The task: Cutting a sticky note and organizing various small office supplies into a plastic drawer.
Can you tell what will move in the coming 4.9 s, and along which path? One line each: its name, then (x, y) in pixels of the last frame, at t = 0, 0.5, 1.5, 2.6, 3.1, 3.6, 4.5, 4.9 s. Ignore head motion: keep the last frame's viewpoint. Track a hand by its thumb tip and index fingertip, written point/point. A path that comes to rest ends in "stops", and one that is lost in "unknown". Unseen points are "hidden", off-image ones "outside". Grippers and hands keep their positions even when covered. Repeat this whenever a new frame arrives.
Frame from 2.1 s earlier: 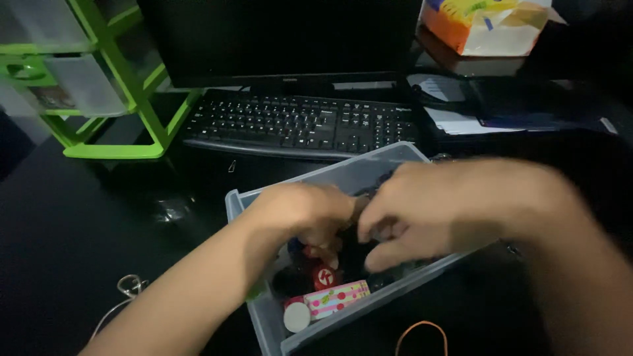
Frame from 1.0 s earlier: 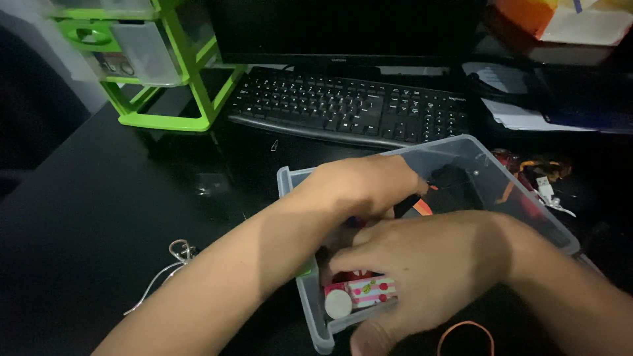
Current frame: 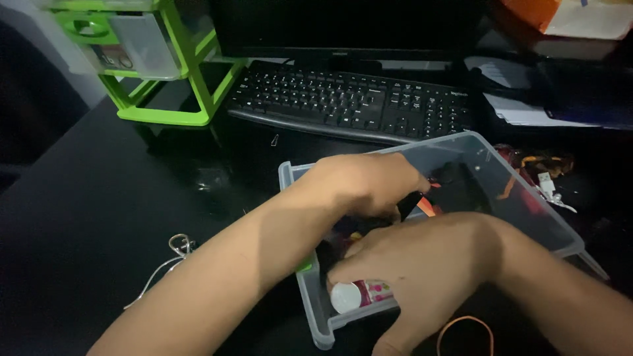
pink patterned box: (371, 292) (378, 277) (571, 139) (553, 180) stops
blue cylinder and small black items: hidden (350, 226) (363, 217) (353, 234) hidden hidden (366, 227) (357, 224)
left hand: (393, 224)/(420, 200) (397, 223)/(430, 202) (386, 238)/(402, 214) (346, 271)/(355, 249) (341, 250)/(380, 226) (354, 219)/(384, 211) (360, 249)/(382, 222) (351, 246)/(356, 218)
right hand: outside/(358, 306) (381, 344)/(390, 306) (502, 136)/(535, 139) (516, 144)/(544, 116) (397, 324)/(363, 287) (333, 299)/(349, 281) (327, 312)/(345, 334) (335, 321)/(368, 327)

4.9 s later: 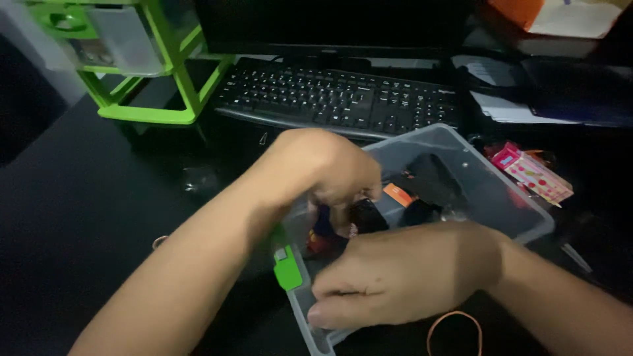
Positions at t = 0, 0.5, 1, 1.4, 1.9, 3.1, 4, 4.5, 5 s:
red toy figurine: (318, 242) (318, 242) (318, 242) (318, 242) (318, 242) (293, 186) (407, 307) (435, 297) (435, 297)
blue cylinder and small black items: (344, 218) (290, 108) (289, 150) (282, 154) hidden hidden hidden hidden hidden
black sunglasses bundled with plastic wrap: (427, 210) (427, 210) (427, 210) (427, 210) (403, 223) (569, 86) (518, 124) (504, 131) (504, 131)
orange-red card: (398, 195) (398, 195) (398, 195) (398, 195) (398, 195) (398, 195) (398, 195) (398, 195) (384, 186)
left hand: (339, 240)/(344, 212) (315, 120)/(317, 105) (301, 168)/(291, 152) (285, 154)/(298, 134) (334, 218)/(348, 187) (302, 194)/(344, 157) (443, 293)/(472, 271) (334, 150)/(344, 120) (293, 160)/(305, 141)
right hand: (321, 314)/(355, 319) (469, 99)/(463, 86) (466, 165)/(453, 139) (416, 170)/(416, 133) (422, 241)/(393, 200) (537, 102)/(540, 82) (511, 139)/(529, 100) (526, 109)/(517, 93) (385, 221)/(383, 206)

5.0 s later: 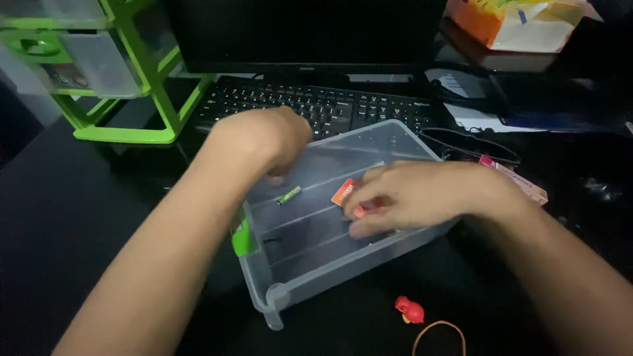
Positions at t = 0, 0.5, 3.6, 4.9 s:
orange-red card: (354, 200) (365, 233) (420, 237) (420, 237)
left hand: (271, 178)/(283, 159) (280, 169)/(301, 165) outside (349, 248)/(340, 236)
right hand: (358, 234)/(358, 220) (372, 248)/(358, 201) outside (506, 165)/(504, 165)

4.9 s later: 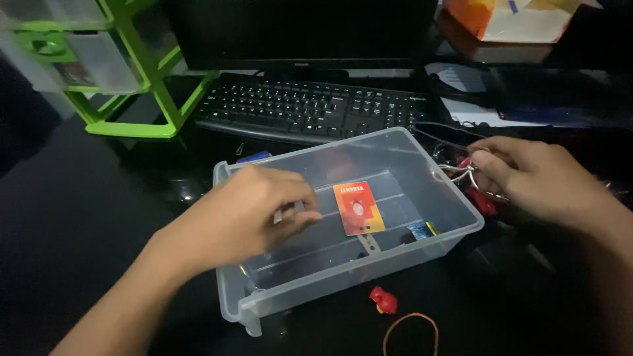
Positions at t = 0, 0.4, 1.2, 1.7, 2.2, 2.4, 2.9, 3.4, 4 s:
metal key clasp with white cord: (470, 173) (465, 176) (463, 162) hidden hidden hidden hidden hidden hidden
black and white minifigure: hidden hidden (352, 162) (394, 184) (407, 184) (406, 186) (403, 194) (404, 197) (398, 197)
left hand: (315, 224)/(308, 215) (344, 271)/(379, 274) (362, 174)/(363, 153) (394, 192)/(397, 175) (396, 187)/(406, 177) (396, 191)/(408, 178) (396, 200)/(416, 183) (404, 219)/(429, 173) (394, 204)/(405, 162)
right hand: (476, 155)/(479, 155) (461, 164)/(470, 158) (453, 182)/(470, 148) (416, 210)/(411, 175) (418, 212)/(413, 194) (417, 209)/(411, 200) (413, 209)/(415, 209) (420, 204)/(433, 220) (411, 216)/(406, 215)

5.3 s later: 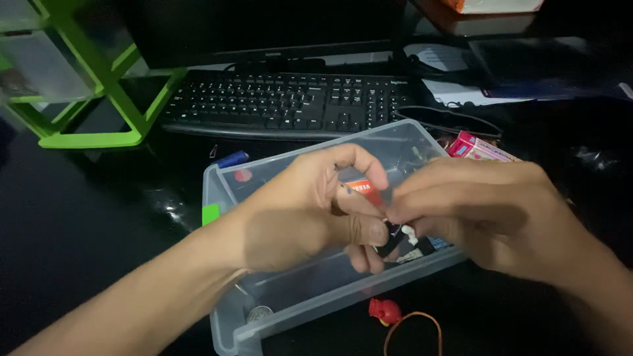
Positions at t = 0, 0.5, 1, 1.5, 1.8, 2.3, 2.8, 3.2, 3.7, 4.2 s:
black and white minifigure: (398, 235) (401, 230) (411, 207) (403, 177) (409, 189) (406, 189) (395, 175) (394, 183) stops
left hand: (385, 228)/(387, 189) (388, 225)/(383, 182) (401, 218)/(386, 170) (394, 193)/(395, 157) (399, 223)/(398, 190) (392, 216)/(391, 182) (372, 176)/(383, 157) (381, 188)/(383, 171) (380, 193)/(382, 172) (383, 193)/(387, 177)
right hand: (416, 235)/(403, 213) (416, 245)/(402, 209) (421, 219)/(416, 193) (419, 199)/(420, 161) (416, 210)/(411, 186) (421, 200)/(411, 171) (421, 197)/(407, 179) (421, 199)/(410, 172) (406, 202)/(394, 174) (401, 201)/(398, 184)

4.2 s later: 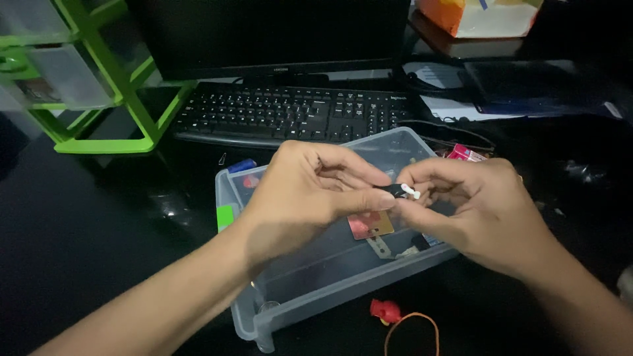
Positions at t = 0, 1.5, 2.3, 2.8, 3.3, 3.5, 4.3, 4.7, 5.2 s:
black and white minifigure: (399, 191) (391, 187) (392, 195) (404, 199) (393, 197) (393, 203) (391, 190) (396, 198) (400, 189)
left hand: (385, 199)/(388, 185) (385, 194)/(378, 196) (390, 219)/(373, 204) (388, 196)/(392, 189) (388, 208)/(381, 194) (387, 215)/(377, 207) (375, 194)/(372, 195) (382, 207)/(379, 202) (387, 207)/(382, 199)
right hand: (401, 208)/(397, 192) (405, 204)/(398, 179) (407, 208)/(408, 177) (403, 229)/(399, 180) (393, 218)/(396, 182) (394, 225)/(393, 189) (406, 205)/(405, 176) (424, 197)/(412, 186) (403, 213)/(405, 175)

